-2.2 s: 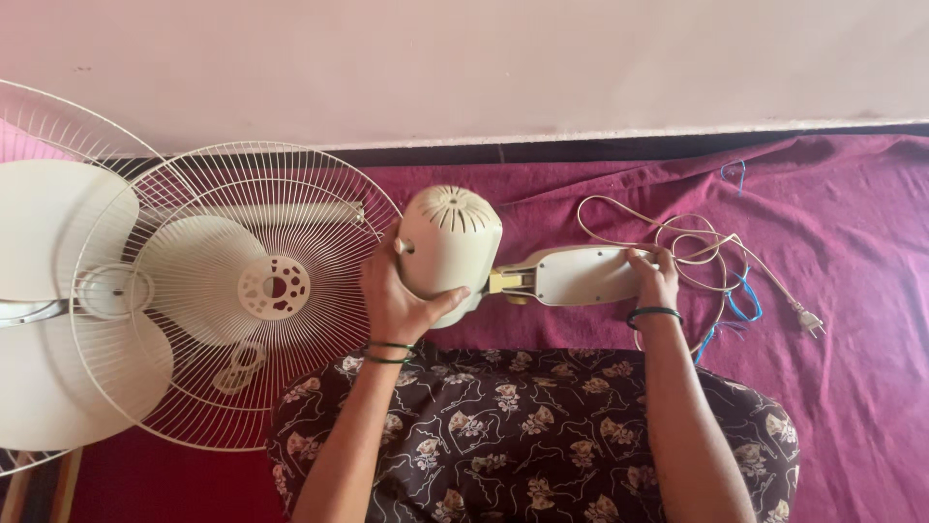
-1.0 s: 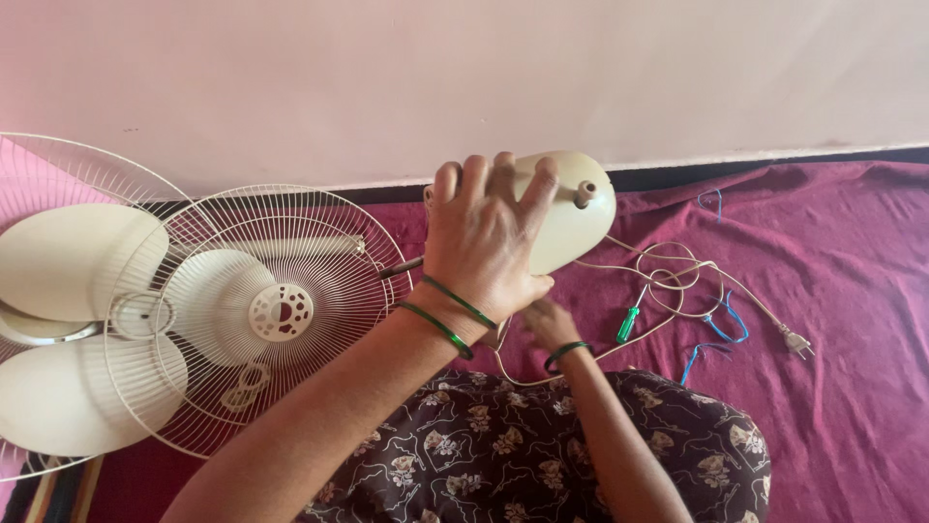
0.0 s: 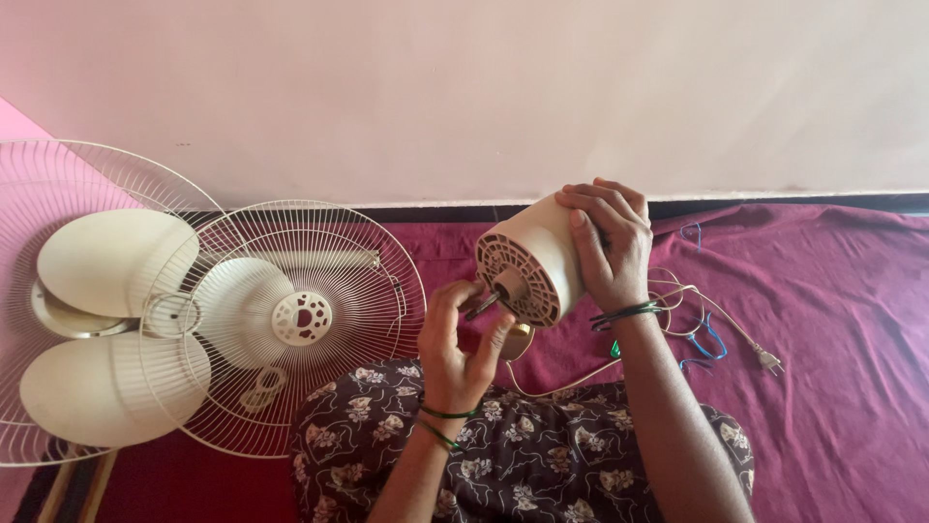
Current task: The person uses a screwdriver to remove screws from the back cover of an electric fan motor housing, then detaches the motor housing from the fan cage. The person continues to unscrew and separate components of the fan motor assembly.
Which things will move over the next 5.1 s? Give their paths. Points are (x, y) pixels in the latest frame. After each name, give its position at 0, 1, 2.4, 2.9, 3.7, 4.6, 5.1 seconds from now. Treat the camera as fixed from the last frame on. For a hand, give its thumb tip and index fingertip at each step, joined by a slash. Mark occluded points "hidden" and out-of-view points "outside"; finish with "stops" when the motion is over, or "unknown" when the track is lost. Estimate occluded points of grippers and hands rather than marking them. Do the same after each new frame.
cream fan motor housing with stand: (543, 261) (536, 263) (530, 266) stops
left hand: (504, 315)/(481, 293) (500, 312)/(487, 304) (498, 320)/(488, 313) (495, 325)/(482, 316) (498, 335)/(473, 316) (484, 324)/(473, 312) (478, 335)/(466, 324)
right hand: (575, 213)/(564, 195) (568, 221)/(554, 204) (560, 223)/(546, 206) stops

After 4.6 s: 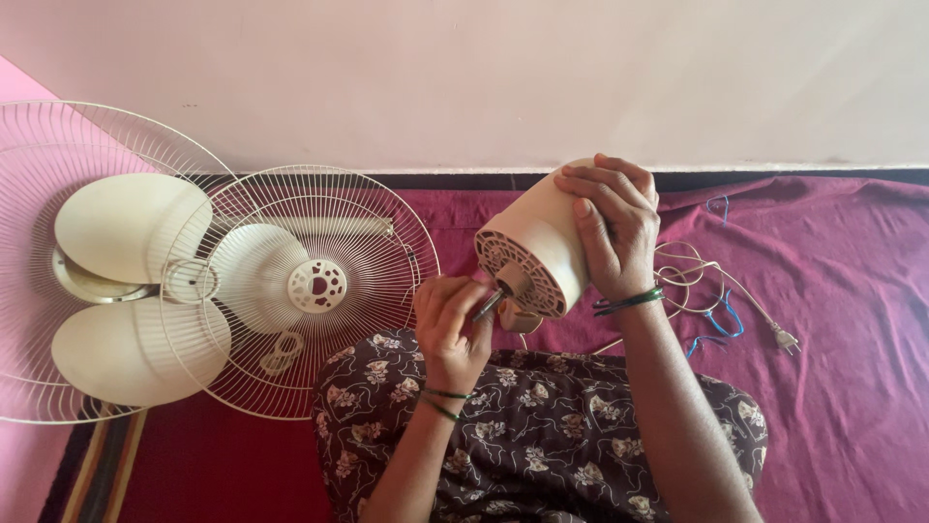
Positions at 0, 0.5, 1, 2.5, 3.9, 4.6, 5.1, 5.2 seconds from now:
left hand: (496, 298)/(485, 286) (491, 309)/(479, 298) (474, 293)/(477, 332) (499, 306)/(474, 286) (532, 299)/(512, 301) (513, 299)/(505, 307) (513, 299)/(505, 310) (520, 304)/(508, 313)

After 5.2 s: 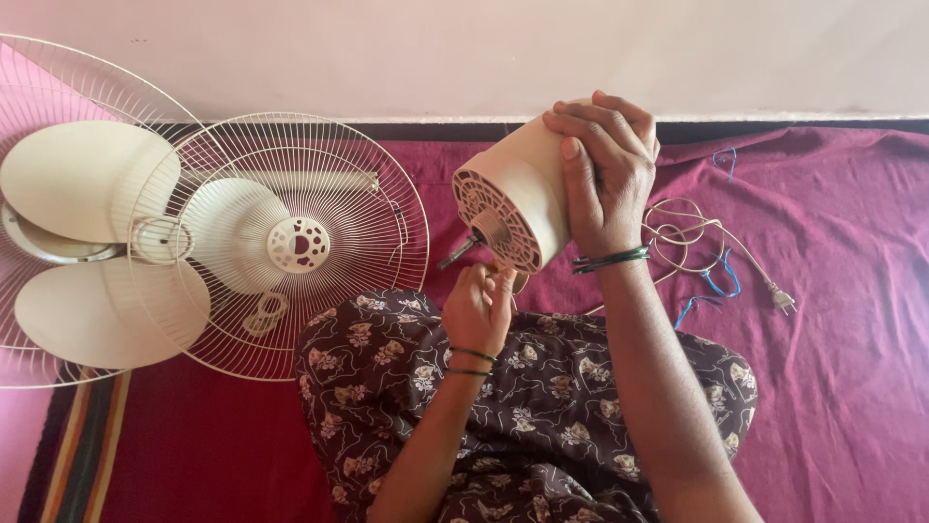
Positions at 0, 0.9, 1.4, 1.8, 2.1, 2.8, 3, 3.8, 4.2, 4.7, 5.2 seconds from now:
left hand: (509, 270)/(497, 280) (510, 265)/(503, 271) (519, 273)/(494, 276) (528, 283)/(496, 276) (529, 273)/(499, 269) (537, 285)/(497, 262) (525, 275)/(497, 263) (530, 278)/(519, 271) (526, 276)/(501, 266) stops

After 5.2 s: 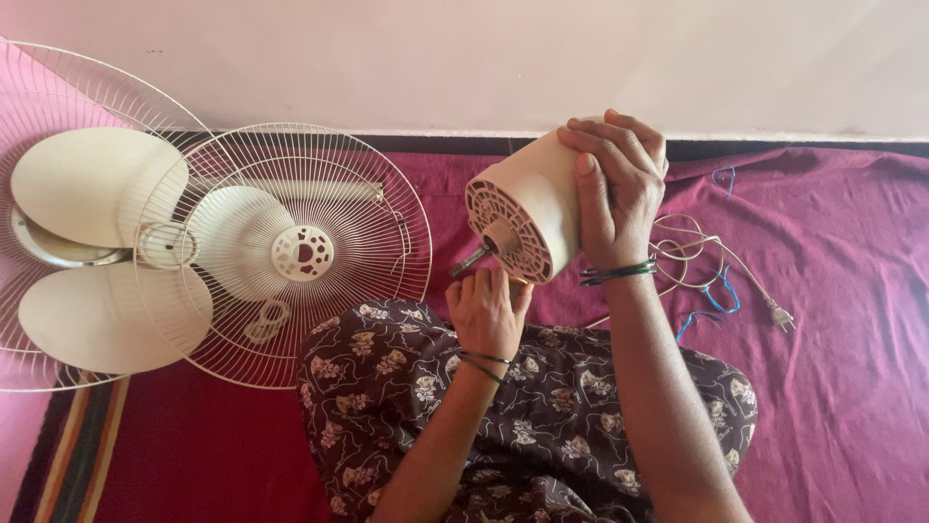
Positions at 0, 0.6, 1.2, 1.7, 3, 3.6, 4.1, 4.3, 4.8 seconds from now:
cream fan motor housing with stand: (534, 205) (530, 208) (533, 206) (536, 205) (544, 205) (508, 200) (439, 222) (420, 239) (470, 277)
left hand: (532, 280)/(502, 277) (500, 275)/(534, 290) (509, 271)/(529, 284) (512, 273)/(531, 289) (468, 216)/(506, 197) (423, 214)/(465, 203) (379, 286)/(419, 250) (379, 283)/(413, 242) (437, 285)/(475, 266)
right hand: (580, 154)/(565, 133) (575, 159)/(560, 136) (578, 156)/(563, 135) (585, 154)/(568, 132) (599, 234)/(643, 187) (485, 287)/(517, 243) (509, 284)/(509, 244) (531, 270)/(519, 237) (588, 299)/(571, 267)

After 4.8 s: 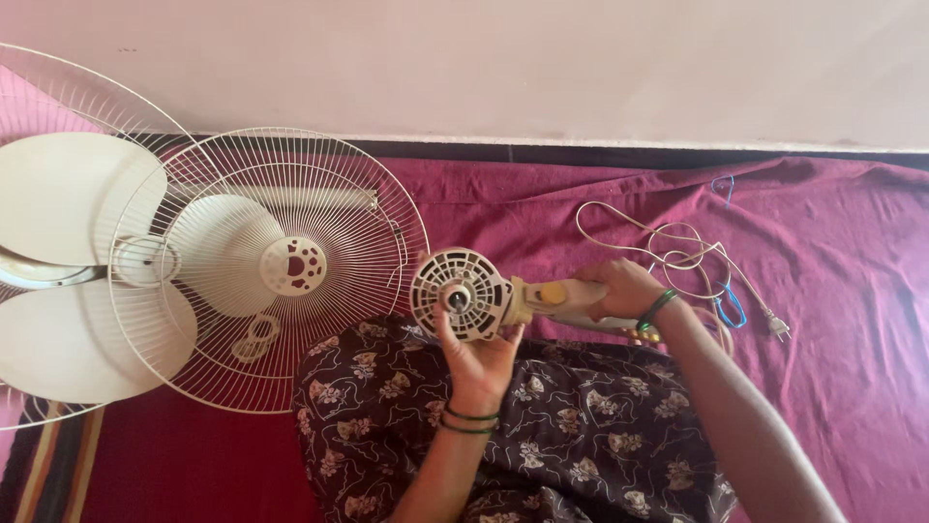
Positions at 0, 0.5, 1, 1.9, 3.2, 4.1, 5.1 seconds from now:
cream fan motor housing with stand: (472, 295) (473, 296) (484, 289) (485, 283) (473, 278) (471, 279) (483, 268)
green-handled screwdriver: (636, 295) (636, 295) (636, 295) (636, 295) (636, 295) (636, 295) (616, 299)
left hand: (440, 308)/(477, 284) (442, 312)/(493, 295) (506, 327)/(451, 249) (505, 314)/(448, 253) (482, 313)/(443, 253) (483, 313)/(445, 254) (497, 306)/(444, 240)
right hand: (593, 315)/(574, 281) (581, 268)/(557, 249) (577, 257)/(550, 244) (557, 259)/(556, 207) (626, 277)/(625, 236) (656, 267)/(664, 264) (612, 308)/(614, 289)

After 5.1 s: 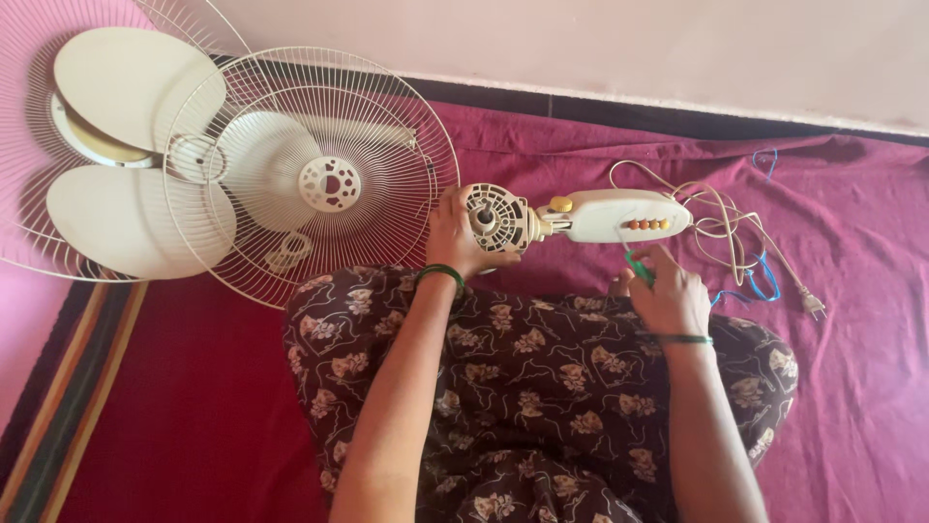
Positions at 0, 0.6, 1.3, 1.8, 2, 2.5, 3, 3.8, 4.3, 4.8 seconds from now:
green-handled screwdriver: (637, 266) (540, 205) (533, 208) (532, 208) (532, 202) (526, 213) (547, 211) (500, 206) (510, 195) (495, 209)
left hand: (513, 261)/(466, 186) (517, 272)/(468, 189) (524, 275)/(475, 190) (524, 277)/(477, 193) (523, 276)/(477, 193) stops
right hand: (632, 273)/(636, 256) (553, 209)/(548, 191) (544, 203)/(537, 190) (539, 204)/(535, 188) (536, 202)/(537, 182) (527, 213)/(532, 194) (549, 201)/(560, 192) (501, 203)/(502, 186) (517, 183)/(513, 178) (498, 195)/(492, 189)

